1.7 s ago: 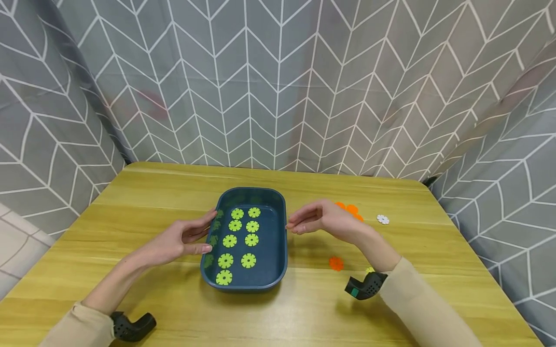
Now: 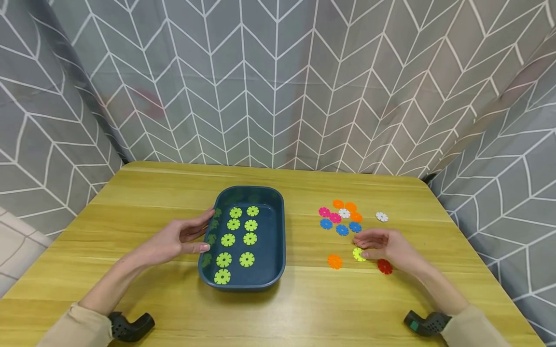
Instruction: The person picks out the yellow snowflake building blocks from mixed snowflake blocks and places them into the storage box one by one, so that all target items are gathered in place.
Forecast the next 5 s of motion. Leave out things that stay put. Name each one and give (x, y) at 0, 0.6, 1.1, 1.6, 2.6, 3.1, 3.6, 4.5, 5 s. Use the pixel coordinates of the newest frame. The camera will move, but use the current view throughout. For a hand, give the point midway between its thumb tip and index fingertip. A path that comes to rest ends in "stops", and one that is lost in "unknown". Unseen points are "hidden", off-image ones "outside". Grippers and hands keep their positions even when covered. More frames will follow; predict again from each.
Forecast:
yellow snowflake block: (360, 254) (355, 247) (355, 247) (355, 247) (352, 246) (352, 245) (352, 245) (333, 236) (321, 231)
right hand: (357, 248) (354, 247) (353, 248) (353, 249) (348, 247) (350, 247) (349, 245) (332, 238) (319, 231)

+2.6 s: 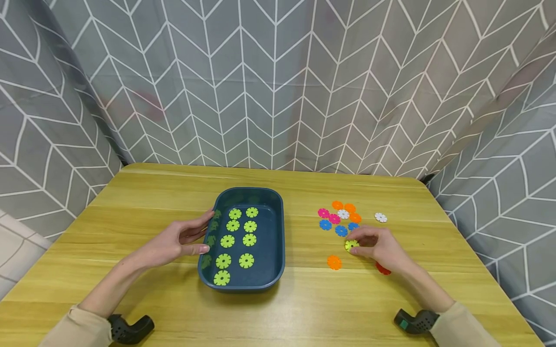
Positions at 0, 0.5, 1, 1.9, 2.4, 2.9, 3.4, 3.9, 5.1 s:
yellow snowflake block: (351, 246) (351, 245) (351, 245) (333, 237) (320, 231) (305, 226) (285, 226) (268, 229) (244, 248)
right hand: (348, 247) (349, 247) (348, 246) (331, 238) (318, 232) (304, 227) (283, 226) (264, 229) (239, 250)

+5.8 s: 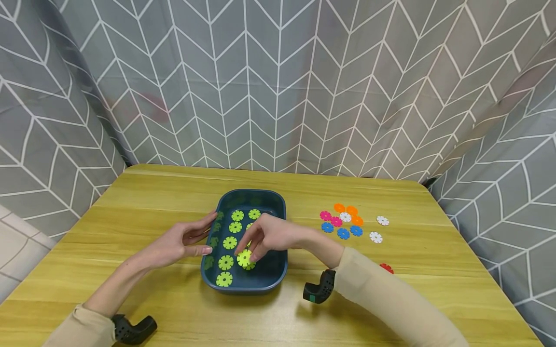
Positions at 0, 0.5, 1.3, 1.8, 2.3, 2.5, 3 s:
yellow snowflake block: (245, 258) (247, 274) (248, 279) stops
right hand: (240, 261) (243, 275) (244, 279) (242, 276) (245, 258) (259, 246) (302, 236)

